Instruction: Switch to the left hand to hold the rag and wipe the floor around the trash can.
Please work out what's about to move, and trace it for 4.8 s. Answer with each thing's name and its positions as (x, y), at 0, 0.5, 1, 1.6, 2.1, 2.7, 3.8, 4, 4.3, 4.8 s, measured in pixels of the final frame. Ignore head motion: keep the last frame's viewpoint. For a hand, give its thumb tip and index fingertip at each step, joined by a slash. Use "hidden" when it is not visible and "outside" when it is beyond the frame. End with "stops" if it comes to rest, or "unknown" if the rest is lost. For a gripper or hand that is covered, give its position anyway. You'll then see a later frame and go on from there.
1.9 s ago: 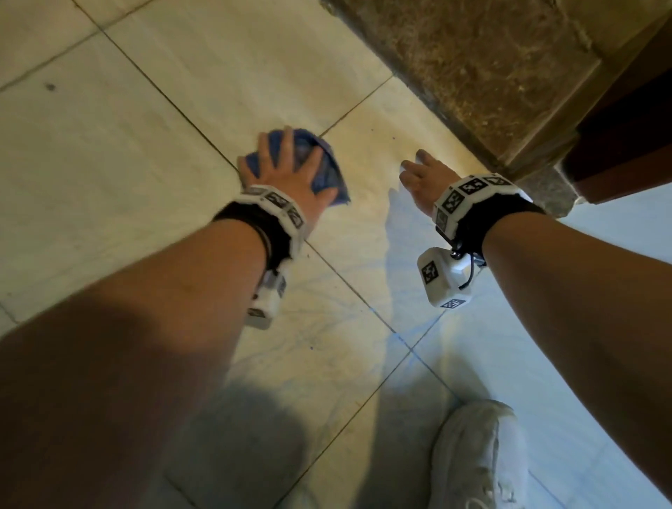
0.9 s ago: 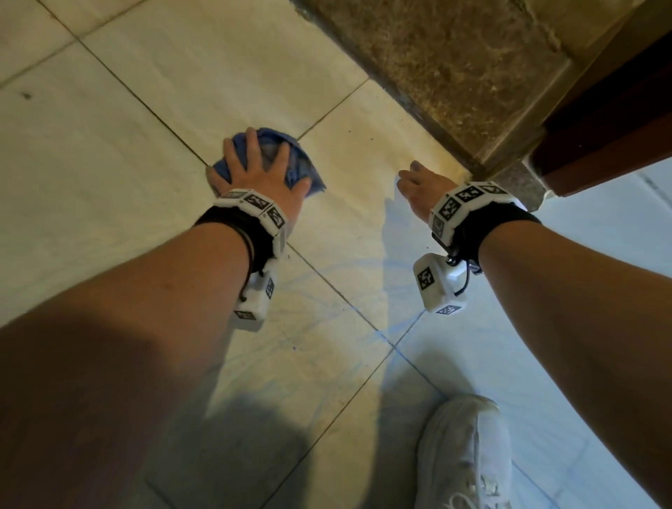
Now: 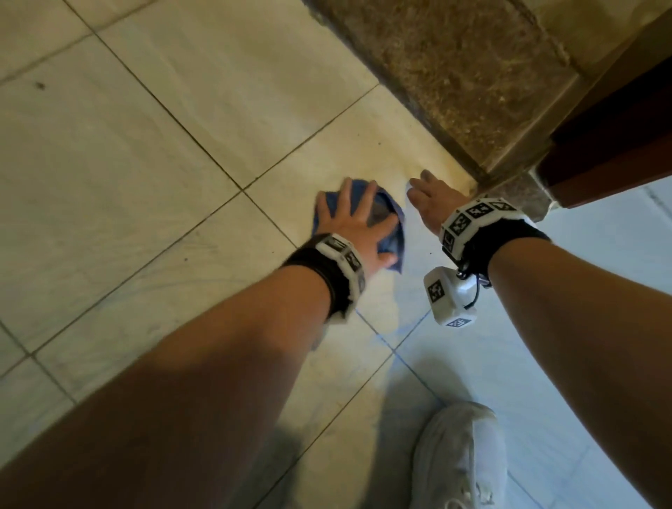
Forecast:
blue rag: (360, 222) (222, 188) (37, 223) (195, 245) outside (218, 252) (181, 251) (71, 227) (168, 251) (88, 247)
left hand: (398, 254)/(396, 217) (265, 210)/(242, 168) (96, 226)/(49, 195) (239, 265)/(221, 219) (26, 252)/outside (257, 279)/(251, 235) (221, 274)/(215, 230) (123, 234)/(88, 199) (216, 265)/(198, 222) (140, 252)/(106, 214)
right hand: (419, 200)/(413, 192) (396, 219)/(384, 198) (249, 203)/(277, 187) (255, 210)/(246, 192) (243, 212)/(238, 187) (253, 215)/(247, 197) (256, 216)/(244, 196) (241, 213)/(242, 189) (247, 227)/(239, 204) (235, 231)/(238, 212)

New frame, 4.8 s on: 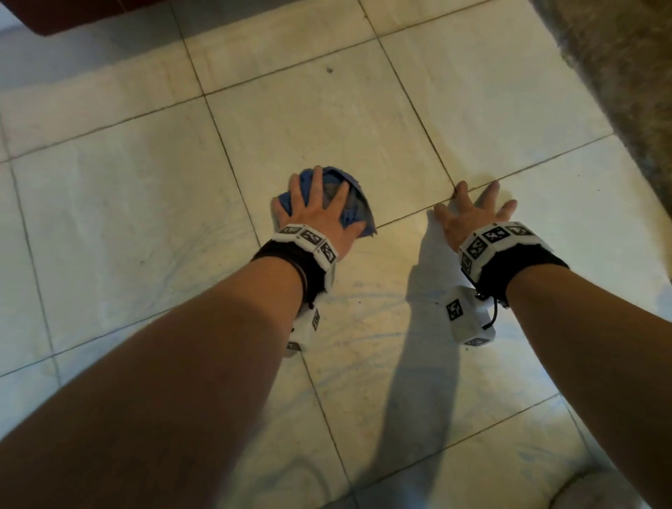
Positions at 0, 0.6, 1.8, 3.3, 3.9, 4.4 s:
blue rag: (326, 203) (173, 221) (195, 246) (260, 230) (274, 218) (244, 213)
left hand: (364, 220)/(344, 181) (210, 213)/(170, 194) (232, 235)/(193, 215) (299, 221)/(256, 198) (312, 221)/(273, 190) (277, 216)/(247, 186)
right hand: (432, 227)/(431, 211) (327, 215)/(343, 185) (310, 228)/(317, 213) (328, 223)/(329, 203) (328, 211)/(339, 190) (300, 213)/(311, 192)

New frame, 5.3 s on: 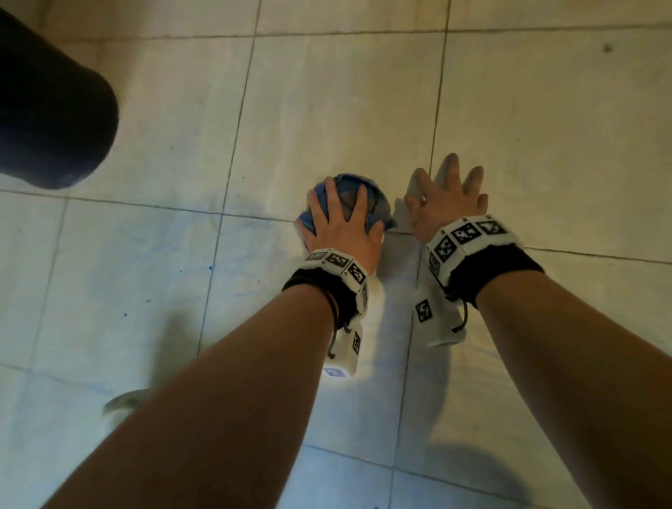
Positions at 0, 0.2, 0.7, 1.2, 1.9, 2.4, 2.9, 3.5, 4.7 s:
blue rag: (345, 210) (346, 209) (347, 198) (200, 210) (279, 189) (302, 160) (314, 138) (302, 141) (183, 232)
left hand: (379, 219)/(358, 182) (381, 216)/(360, 181) (379, 212)/(361, 173) (227, 206)/(199, 187) (310, 200)/(289, 168) (330, 178)/(318, 139) (338, 156)/(326, 118) (334, 157)/(316, 119) (209, 228)/(179, 208)
right hand: (409, 195)/(419, 170) (419, 202)/(425, 176) (405, 215)/(418, 192) (357, 207)/(375, 183) (372, 204)/(381, 184) (362, 193)/(372, 173) (345, 198)/(367, 165) (338, 206)/(363, 161) (259, 220)/(274, 175)

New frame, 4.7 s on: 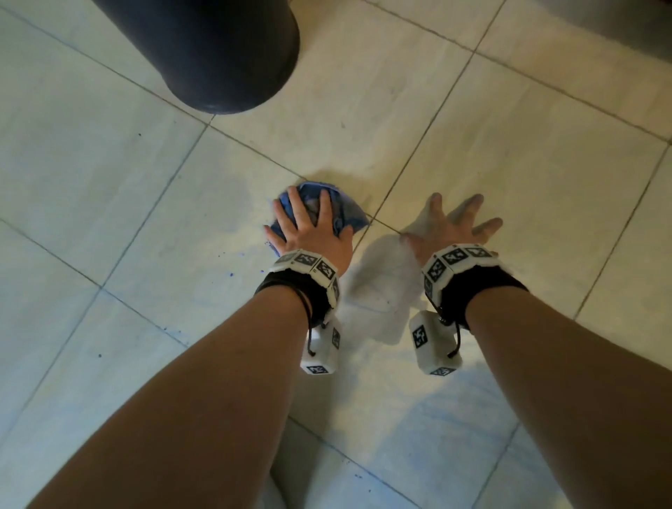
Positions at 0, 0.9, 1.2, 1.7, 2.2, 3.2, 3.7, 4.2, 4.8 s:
blue rag: (318, 214) (346, 212) (272, 204) (291, 206) (186, 216) (230, 241) (274, 249) (260, 248) (358, 251)
left hand: (348, 222)/(322, 187) (379, 223)/(366, 187) (303, 212)/(283, 180) (320, 217)/(307, 180) (214, 205)/(196, 199) (259, 226)/(219, 214) (304, 243)/(268, 220) (293, 237)/(255, 220) (396, 250)/(360, 220)
right hand: (400, 236)/(431, 198) (399, 232)/(430, 198) (371, 217)/(404, 182) (353, 212)/(377, 174) (347, 211)/(371, 174) (346, 212)/(370, 175) (370, 231)/(382, 189) (381, 233)/(388, 192) (439, 256)/(469, 213)

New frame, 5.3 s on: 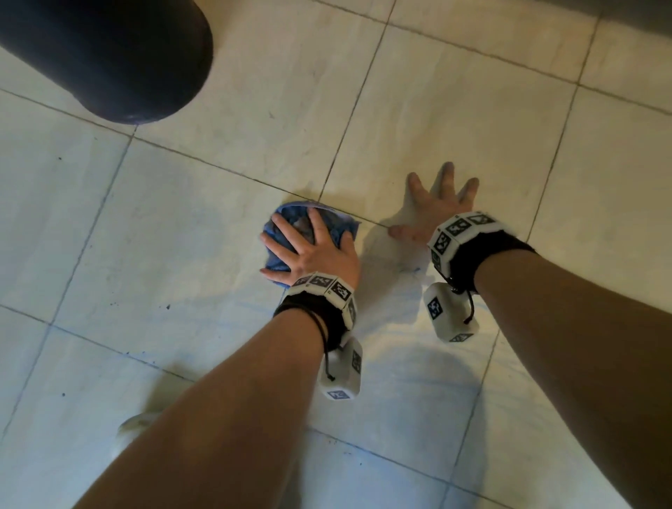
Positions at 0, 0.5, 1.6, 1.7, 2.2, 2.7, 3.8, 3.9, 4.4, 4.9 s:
blue rag: (309, 239) (324, 228) (406, 230) (407, 229) (406, 219) (404, 216) (458, 230) (497, 251) (525, 226) (607, 278)
left hand: (346, 232)/(308, 205) (359, 231)/(332, 197) (439, 253)/(426, 207) (437, 252)/(426, 206) (436, 246)/(429, 199) (436, 241)/(425, 197) (488, 259)/(481, 214) (526, 286)/(526, 240) (550, 262)/(550, 217) (628, 324)/(646, 285)
right hand: (386, 230)/(410, 177) (424, 223)/(435, 188) (464, 242)/(492, 209) (464, 239)/(493, 208) (461, 240)/(489, 209) (487, 258)/(509, 228) (580, 307)/(588, 291) (598, 323)/(604, 305) (619, 338)/(629, 314) (621, 333)/(623, 309)

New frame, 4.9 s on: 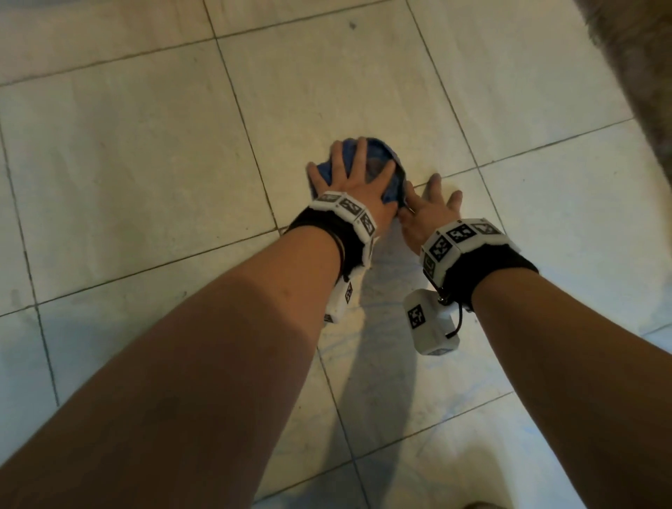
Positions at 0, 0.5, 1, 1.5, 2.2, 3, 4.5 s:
blue rag: (360, 176) (279, 174) (402, 234) (263, 227) (80, 289) (157, 312) (79, 360)
left hand: (397, 202)/(391, 161) (320, 191)/(297, 152) (433, 267)/(434, 224) (298, 245)/(285, 204) (126, 297)/(96, 258) (196, 326)/(176, 282) (119, 355)/(82, 323)
right hand: (399, 212)/(396, 190) (417, 226)/(413, 204) (447, 235)/(442, 217) (370, 222)/(376, 199) (245, 237)/(255, 208) (246, 245)/(256, 217) (223, 262)/(234, 233)

